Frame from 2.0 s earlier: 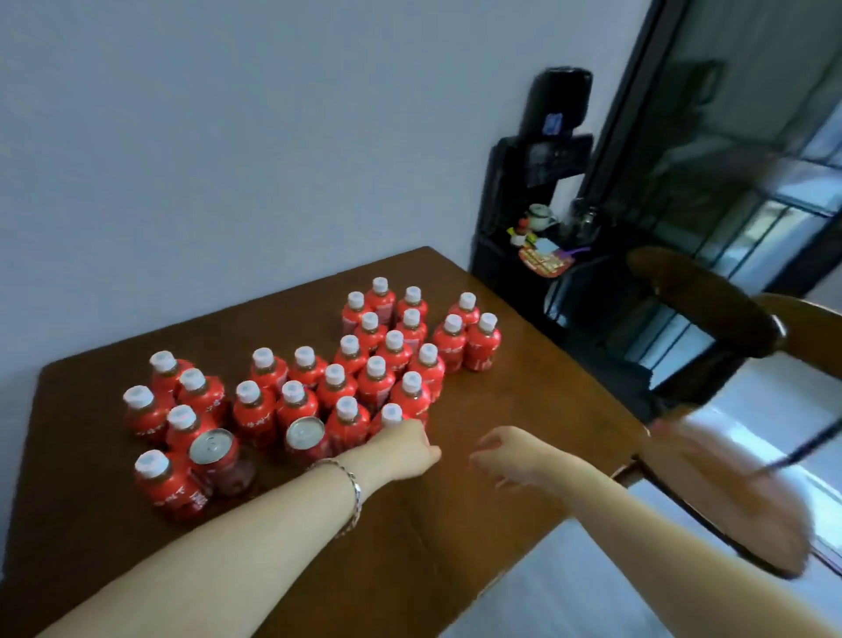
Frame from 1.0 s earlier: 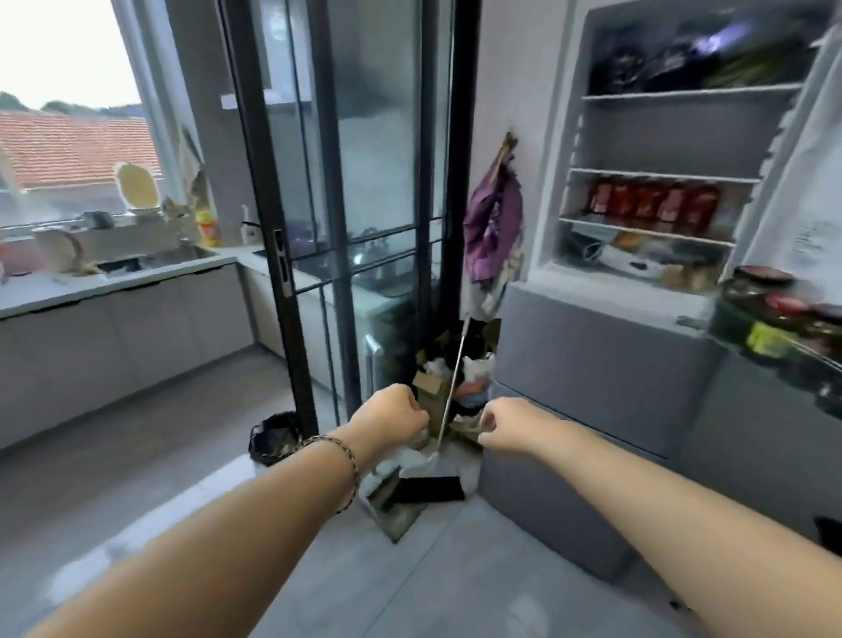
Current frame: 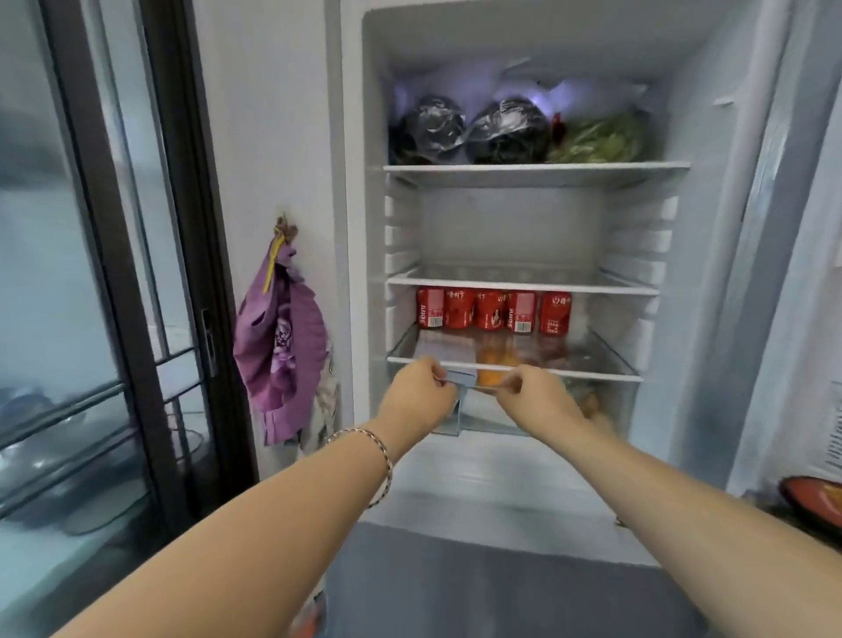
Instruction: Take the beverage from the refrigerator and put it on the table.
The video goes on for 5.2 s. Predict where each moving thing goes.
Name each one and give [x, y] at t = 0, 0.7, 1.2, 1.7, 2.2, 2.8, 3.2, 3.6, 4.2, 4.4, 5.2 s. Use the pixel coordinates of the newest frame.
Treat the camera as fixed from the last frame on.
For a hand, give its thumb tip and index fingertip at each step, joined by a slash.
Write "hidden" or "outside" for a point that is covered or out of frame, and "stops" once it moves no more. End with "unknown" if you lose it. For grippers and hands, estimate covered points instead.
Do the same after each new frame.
bunch of three red juice bottles: [460, 308] [460, 308] [462, 302] [467, 304] [469, 308] [474, 314] [475, 314] [473, 312] [472, 316] [474, 321] [474, 325]
left hand: [447, 381]/[447, 376] [478, 324]/[450, 291] [473, 309]/[446, 284] [472, 303]/[426, 292] [463, 293]/[434, 295] [473, 297]/[465, 301] [478, 300]/[465, 295] [473, 306]/[465, 294] [474, 314]/[466, 305] [479, 321]/[467, 313] [472, 338]/[472, 323]
right hand: [500, 385]/[496, 391] [478, 327]/[490, 299] [471, 318]/[479, 295] [480, 312]/[512, 297] [478, 306]/[497, 298] [471, 313]/[486, 303] [479, 307]/[487, 303] [478, 314]/[480, 302] [476, 321]/[478, 307] [477, 329]/[481, 315] [481, 331]/[483, 315]

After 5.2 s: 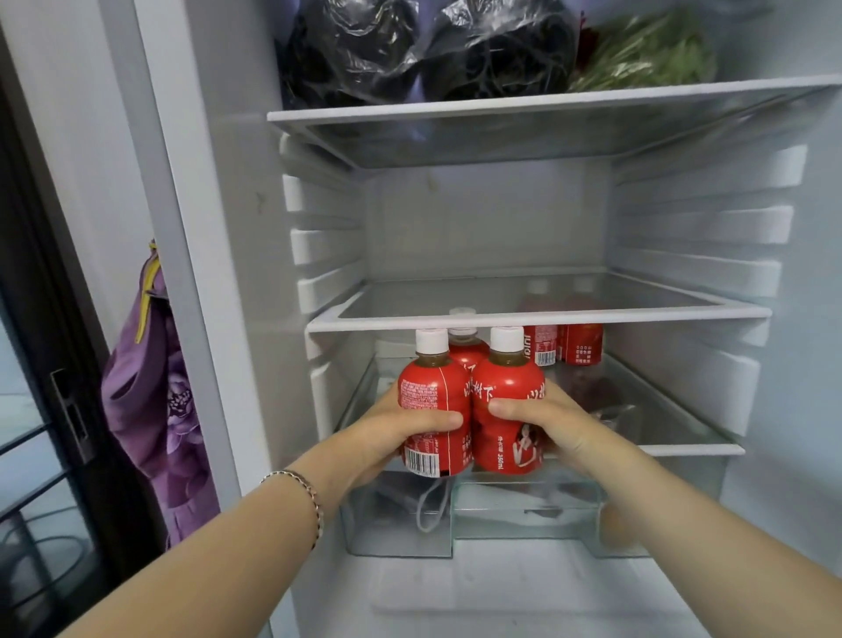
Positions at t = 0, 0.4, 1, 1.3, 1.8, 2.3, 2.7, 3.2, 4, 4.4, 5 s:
bunch of three red juice bottles: [470, 406] [466, 441] [467, 445] [469, 428] [478, 419] [469, 518] outside hidden hidden hidden hidden
left hand: [468, 429]/[458, 382] [464, 468]/[451, 409] [458, 476]/[456, 394] [461, 447]/[456, 393] [462, 434]/[460, 390] [452, 508]/[466, 483] outside/[411, 543] unknown
right hand: [484, 417]/[477, 372] [468, 448]/[486, 389] [482, 442]/[484, 397] [501, 420]/[482, 386] [526, 408]/[487, 385] [498, 473]/[468, 473] outside/[471, 538] unknown

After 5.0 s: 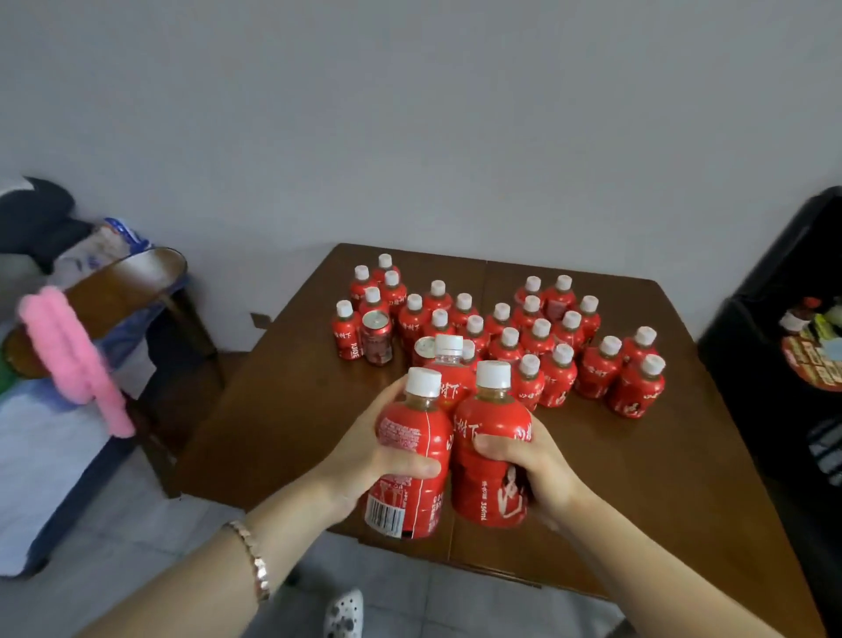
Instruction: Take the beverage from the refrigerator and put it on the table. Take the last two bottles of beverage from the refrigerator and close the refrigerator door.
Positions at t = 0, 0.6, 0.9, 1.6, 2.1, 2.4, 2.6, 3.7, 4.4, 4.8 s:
bunch of three red juice bottles: [453, 447] [354, 332] [363, 345] [363, 348] [359, 355] [359, 355] hidden hidden hidden hidden
left hand: [439, 471]/[439, 389] [351, 380]/[366, 336] [351, 399]/[371, 344] [355, 395]/[345, 362] [390, 399]/[381, 407] [509, 475]/[499, 479] outside unknown
right hand: [478, 461]/[464, 409] [358, 365]/[385, 356] [361, 404]/[386, 376] [353, 381]/[396, 377] [412, 422]/[428, 424] [534, 533]/[540, 542] outside unknown

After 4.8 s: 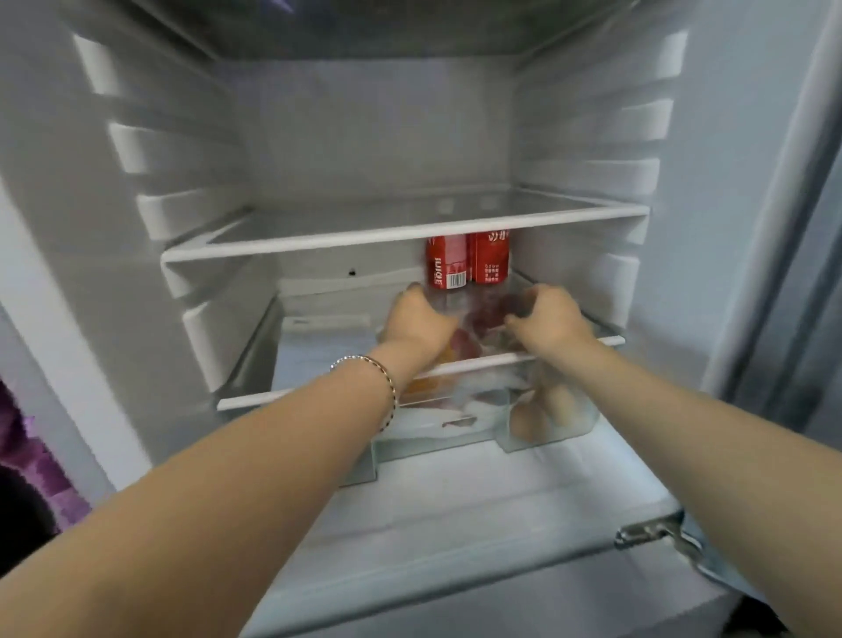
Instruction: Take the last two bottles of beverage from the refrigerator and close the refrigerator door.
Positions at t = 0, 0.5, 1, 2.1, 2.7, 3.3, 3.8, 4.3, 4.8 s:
red juice bottle: [447, 260] [449, 259] [438, 270] [361, 347] [389, 603] hidden hidden hidden hidden
red juice bottle: [489, 257] [488, 257] [488, 267] [435, 342] [507, 479] hidden hidden hidden hidden
refrigerator door: [840, 239] [840, 239] [840, 239] [840, 239] [840, 239] [840, 239] [840, 239] outside outside
left hand: [463, 309]/[438, 293] [482, 278]/[436, 262] [468, 291]/[430, 265] [378, 276]/[375, 290] [481, 430]/[430, 436] unknown
right hand: [505, 317]/[518, 305] [456, 279]/[502, 250] [468, 287]/[497, 262] [412, 385]/[420, 309] [467, 539]/[472, 411] unknown

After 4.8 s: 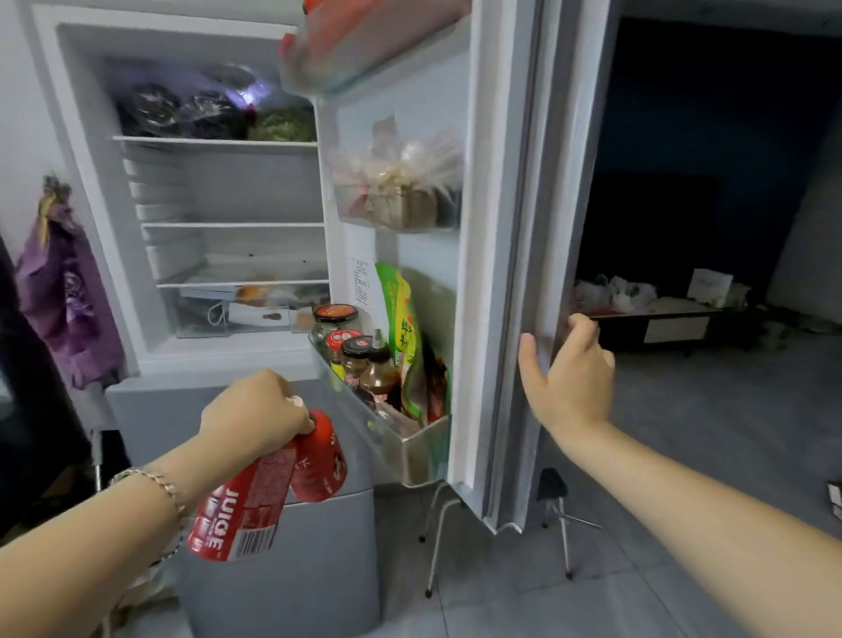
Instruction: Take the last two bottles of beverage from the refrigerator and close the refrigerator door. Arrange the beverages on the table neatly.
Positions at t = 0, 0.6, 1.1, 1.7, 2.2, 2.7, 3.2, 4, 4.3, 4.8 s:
red juice bottle: [246, 497] outside outside outside outside outside hidden hidden hidden hidden
red juice bottle: [317, 456] outside outside outside outside outside hidden hidden hidden hidden
refrigerator door: [454, 257] [208, 276] [176, 248] [124, 244] [84, 241] hidden hidden hidden hidden hidden
left hand: [306, 419]/[291, 415] outside outside outside outside outside unknown
right hand: [531, 331]/[570, 317] [82, 415]/[97, 388] [12, 368]/[24, 324] unknown

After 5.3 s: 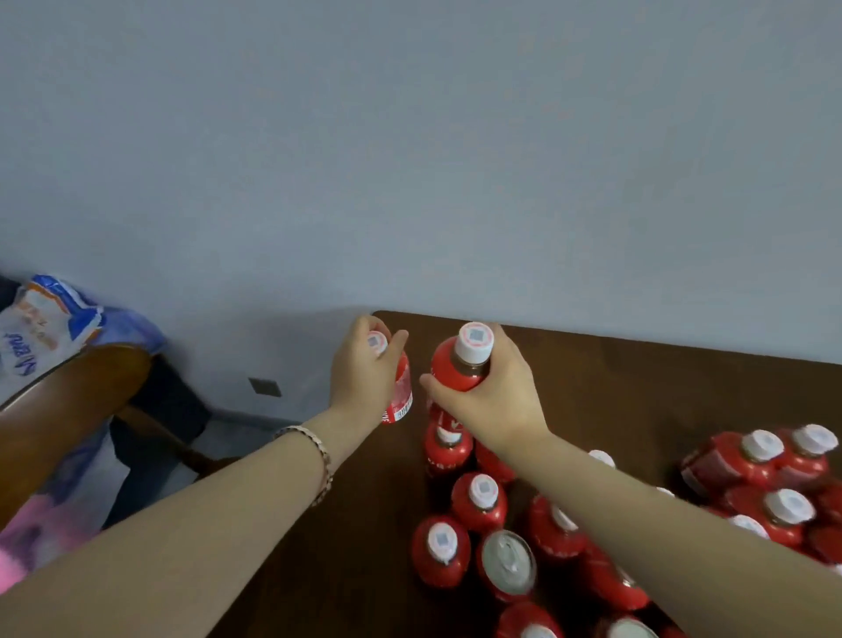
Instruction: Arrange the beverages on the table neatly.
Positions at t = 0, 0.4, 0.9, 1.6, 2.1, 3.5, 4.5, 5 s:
red juice bottle: [392, 384] [378, 358] [380, 368] [365, 354] stops
red juice bottle: [460, 375] [415, 346] [417, 368] [401, 364] stops
red juice bottle: [447, 445] [447, 445] [447, 445] [447, 445] [424, 437] [362, 391] stops
red juice bottle: [481, 399] [481, 399] [481, 399] [469, 403] [461, 406] [397, 402] stops
red juice bottle: [441, 551] [441, 551] [441, 551] [441, 551] [441, 551] [441, 551] [347, 452] [342, 443]
red juice bottle: [495, 462] [495, 462] [495, 462] [495, 462] [495, 462] [495, 462] [388, 455] [386, 451]
left hand: [404, 330]/[389, 338] [392, 328]/[381, 333] [377, 333]/[380, 349] [375, 336]/[358, 319] [428, 431]/[428, 411] [381, 385]/[351, 361] [356, 436]/[353, 423] [341, 408]/[339, 416]
right hand: [423, 385]/[452, 342] [395, 358]/[420, 328] [402, 364]/[435, 361] [442, 365]/[445, 336] [458, 400]/[463, 376] [420, 410]/[431, 402] [380, 442]/[388, 415] [379, 424]/[397, 448]

